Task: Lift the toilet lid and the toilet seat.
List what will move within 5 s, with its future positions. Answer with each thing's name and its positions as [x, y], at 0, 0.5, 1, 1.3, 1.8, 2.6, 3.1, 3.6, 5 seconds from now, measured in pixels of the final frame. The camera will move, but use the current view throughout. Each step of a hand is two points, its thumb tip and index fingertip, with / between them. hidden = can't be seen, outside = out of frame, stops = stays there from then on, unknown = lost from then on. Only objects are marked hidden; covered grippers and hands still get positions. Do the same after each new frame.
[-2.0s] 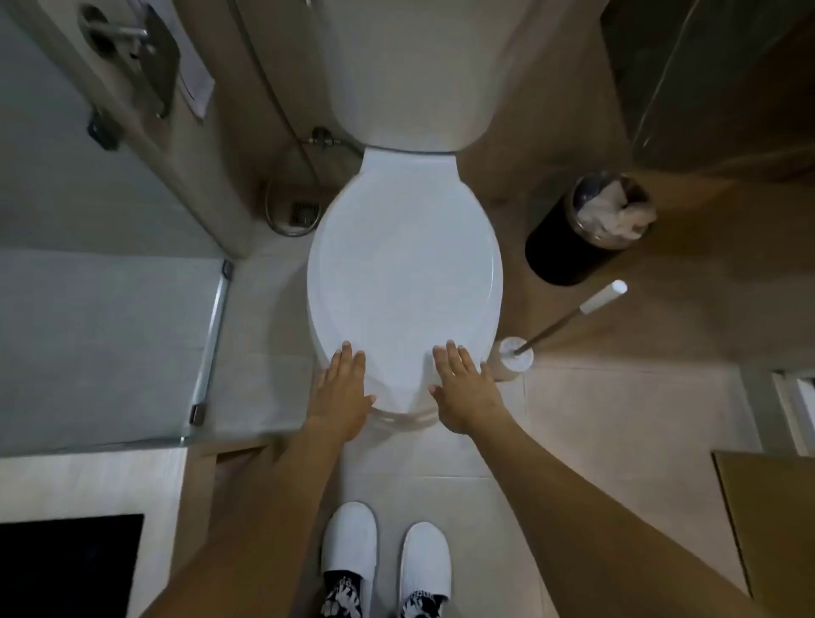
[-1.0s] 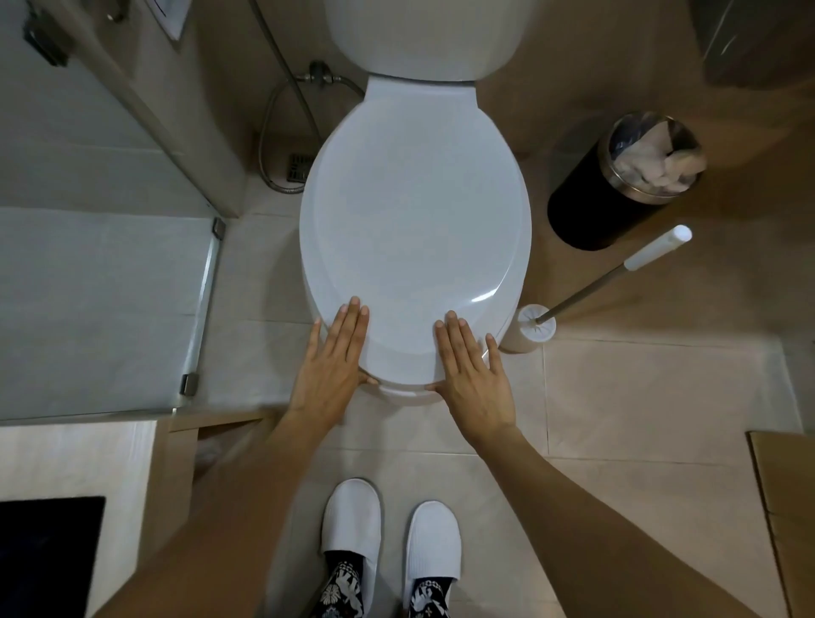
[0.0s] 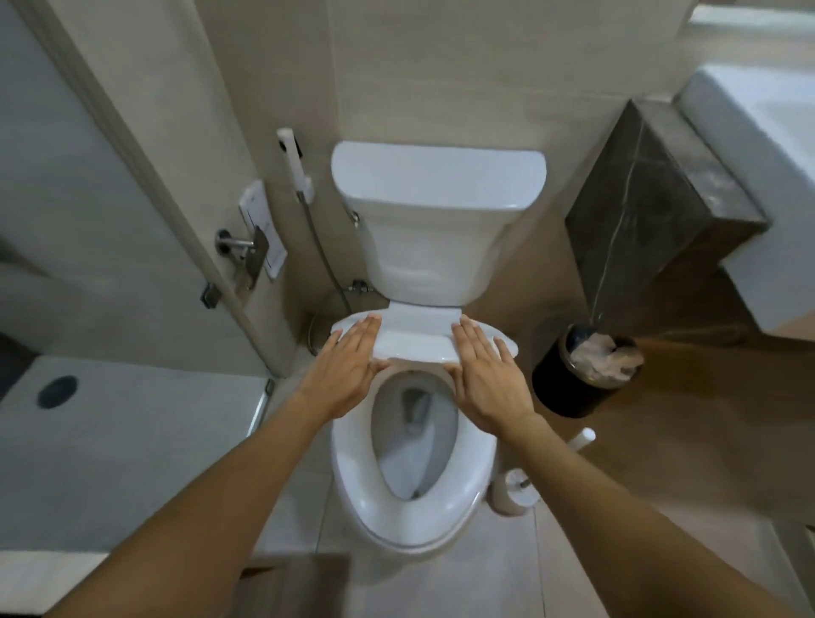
white toilet lid: [420, 336] [424, 263] [429, 233] [432, 228] [432, 251] stops
white toilet seat: [414, 446] [414, 446] [414, 446] [414, 446] [414, 446] [414, 446] [414, 446] [417, 419] [419, 400]
left hand: [389, 357]/[375, 314] [403, 250]/[387, 203] [413, 190]/[397, 158] [415, 183]/[399, 154] [420, 188]/[407, 151] [391, 406]/[379, 372] [376, 522]/[369, 480] [380, 529]/[374, 473] [379, 475]/[381, 430]
right hand: [449, 359]/[457, 322] [462, 218]/[475, 198] [469, 193]/[485, 163] [469, 189]/[484, 157] [466, 195]/[489, 164] [444, 405]/[459, 374] [422, 513]/[433, 482] [418, 539]/[429, 490] [435, 478]/[449, 443]

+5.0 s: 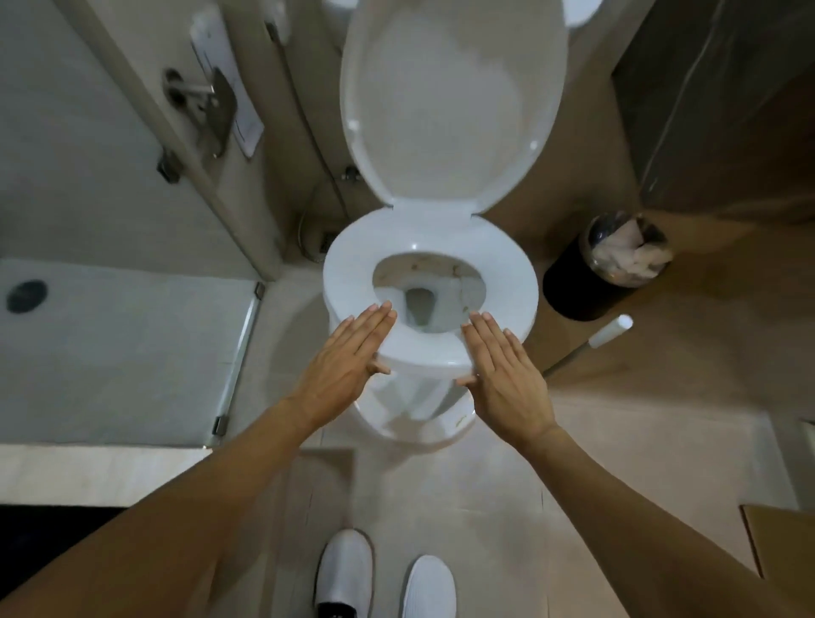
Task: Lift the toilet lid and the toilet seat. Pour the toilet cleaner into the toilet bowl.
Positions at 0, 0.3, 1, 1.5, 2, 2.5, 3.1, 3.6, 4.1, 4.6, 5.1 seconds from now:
white toilet seat: [430, 288] [437, 211] [452, 117] [456, 101] [453, 97] [445, 120] stops
left hand: [389, 361]/[390, 312] [401, 196]/[392, 138] outside outside outside outside outside unknown
right hand: [455, 362]/[469, 328] [489, 196]/[503, 157] outside outside outside outside [236, 6]/outside outside outside outside outside

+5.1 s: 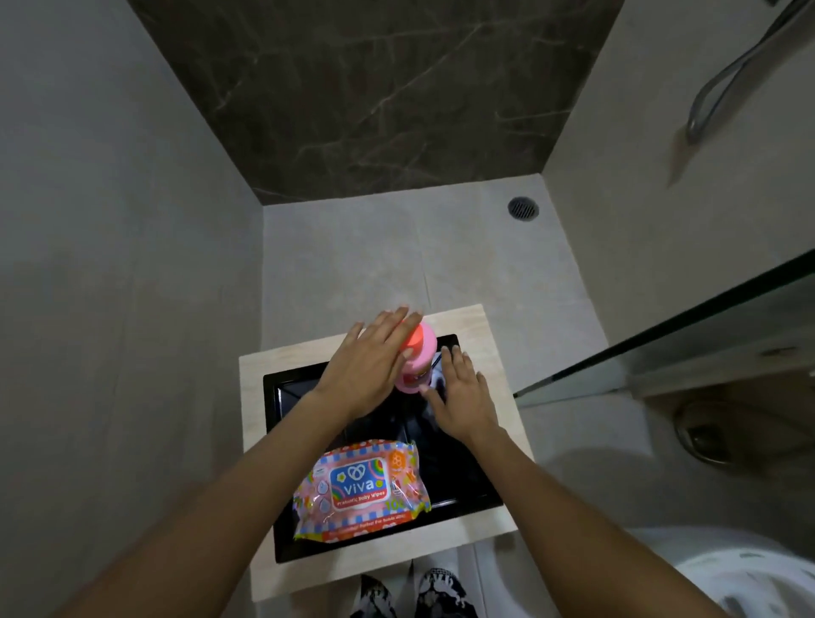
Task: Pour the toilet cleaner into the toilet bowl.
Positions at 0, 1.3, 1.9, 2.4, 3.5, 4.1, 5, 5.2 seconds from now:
pink toilet cleaner bottle: [418, 361] [427, 403] [604, 567] outside outside outside outside outside
orange-red bottle cap: [414, 338] [385, 382] [618, 551] outside outside outside outside outside
left hand: [408, 345]/[416, 305] [383, 398]/[391, 350] [531, 509]/[638, 525] outside outside outside [693, 605]/[727, 608] [691, 603]/[723, 604]
right hand: [424, 381]/[448, 343] [396, 422]/[431, 374] [573, 587]/[626, 535] outside outside outside outside outside

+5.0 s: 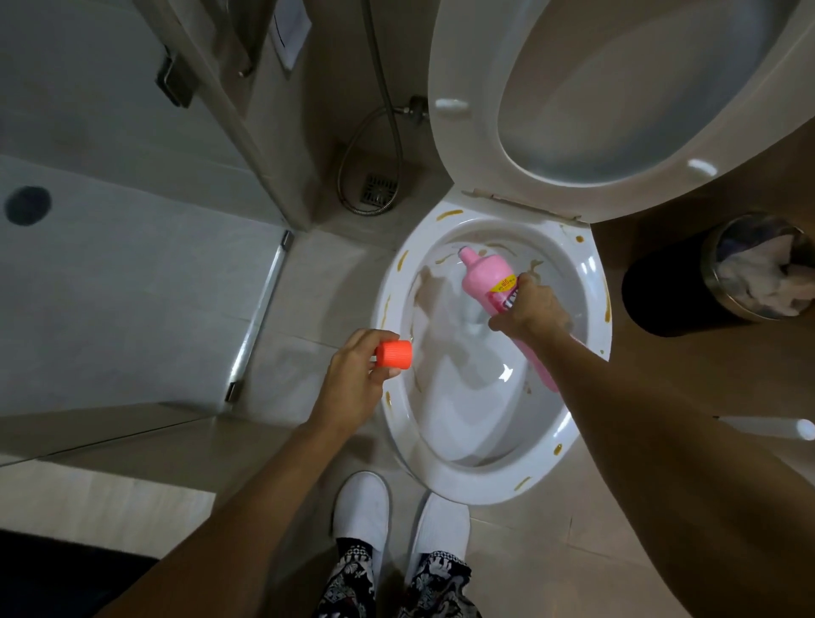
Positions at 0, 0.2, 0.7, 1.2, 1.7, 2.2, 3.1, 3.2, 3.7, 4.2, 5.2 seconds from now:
pink toilet cleaner bottle: [507, 298] [496, 303] [512, 401] [614, 443] [640, 344] [595, 275] [529, 341] [527, 349] [499, 364] [481, 370] [422, 403]
orange-red bottle cap: [395, 354] [390, 355] [396, 362] [440, 399] [450, 390] [454, 325] [484, 287] [488, 304] [499, 343] [465, 353] [366, 411]
left hand: [384, 370]/[396, 339] [382, 372]/[392, 340] [386, 376]/[396, 343] [423, 406]/[438, 375] [428, 400]/[444, 369] [433, 345]/[449, 315] [459, 306]/[472, 258] [460, 322]/[477, 275] [485, 362]/[509, 288] [446, 377]/[500, 309] [391, 438]/[370, 350]
right hand: [492, 325]/[516, 293] [482, 334]/[500, 293] [500, 427]/[496, 379] [595, 469]/[592, 416] [614, 369]/[635, 329] [568, 304]/[586, 261] [497, 371]/[530, 299] [492, 379]/[523, 304] [468, 391]/[510, 319] [446, 399]/[492, 324] [386, 443]/[428, 342]

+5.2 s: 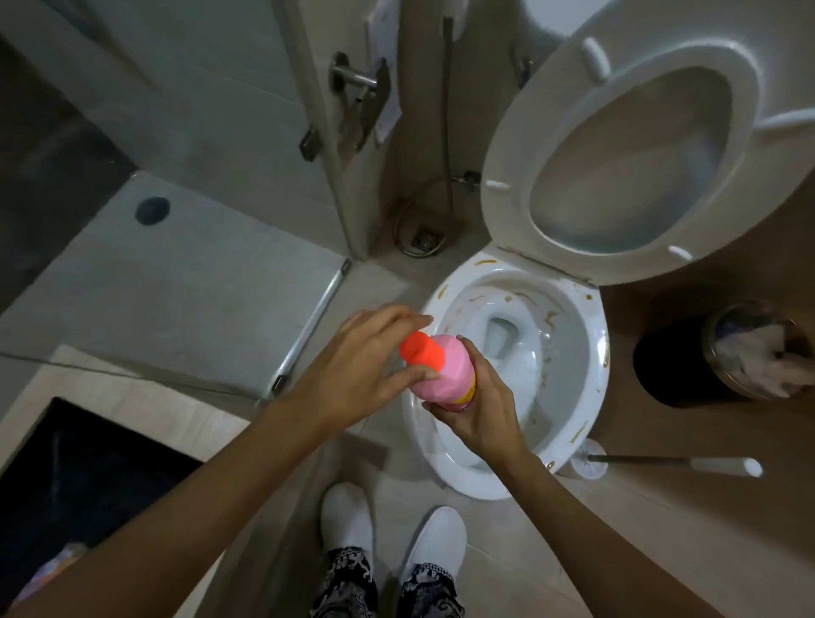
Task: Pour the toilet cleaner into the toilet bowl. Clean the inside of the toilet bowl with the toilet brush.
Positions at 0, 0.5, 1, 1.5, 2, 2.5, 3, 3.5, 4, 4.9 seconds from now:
pink toilet cleaner bottle: [450, 377] [331, 415] [71, 478] outside outside outside outside outside hidden hidden
orange-red bottle cap: [423, 352] [266, 413] outside outside outside outside outside outside hidden hidden
left hand: [434, 372]/[426, 325] [276, 425]/[280, 379] outside outside outside outside [29, 486]/[16, 430] [312, 349]/[297, 288] [536, 312]/[521, 258] [799, 233]/outside
right hand: [420, 403]/[459, 340] [314, 446]/[342, 371] [68, 517]/[102, 416] outside outside outside [197, 426]/[226, 369] [431, 345]/[458, 302] [624, 356]/[650, 327] [726, 451]/[758, 430]

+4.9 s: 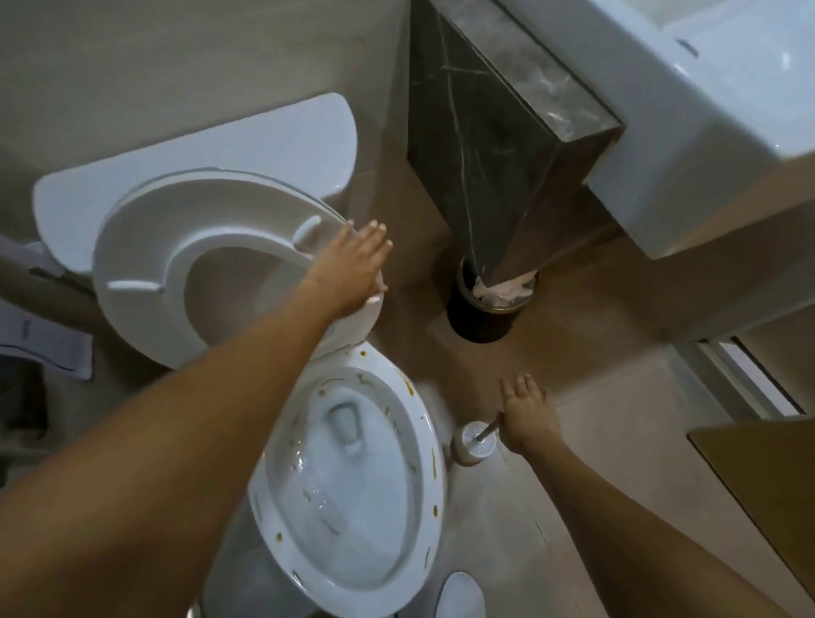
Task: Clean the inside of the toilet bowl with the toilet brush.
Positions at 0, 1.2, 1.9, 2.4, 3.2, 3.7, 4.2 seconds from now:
toilet brush with white grip: [493, 428] [511, 428] [402, 439] [343, 492] [327, 474] [327, 462] [322, 489]
left hand: [385, 280]/[390, 232] [324, 231]/[318, 178] [214, 236]/[179, 159] [220, 231]/[171, 156] [228, 237]/[175, 156] stops
right hand: [499, 411]/[505, 374] [539, 430]/[539, 427] [448, 469]/[448, 463] [367, 526]/[370, 506] [357, 511]/[361, 497] [351, 494]/[360, 494] [354, 507]/[355, 499]

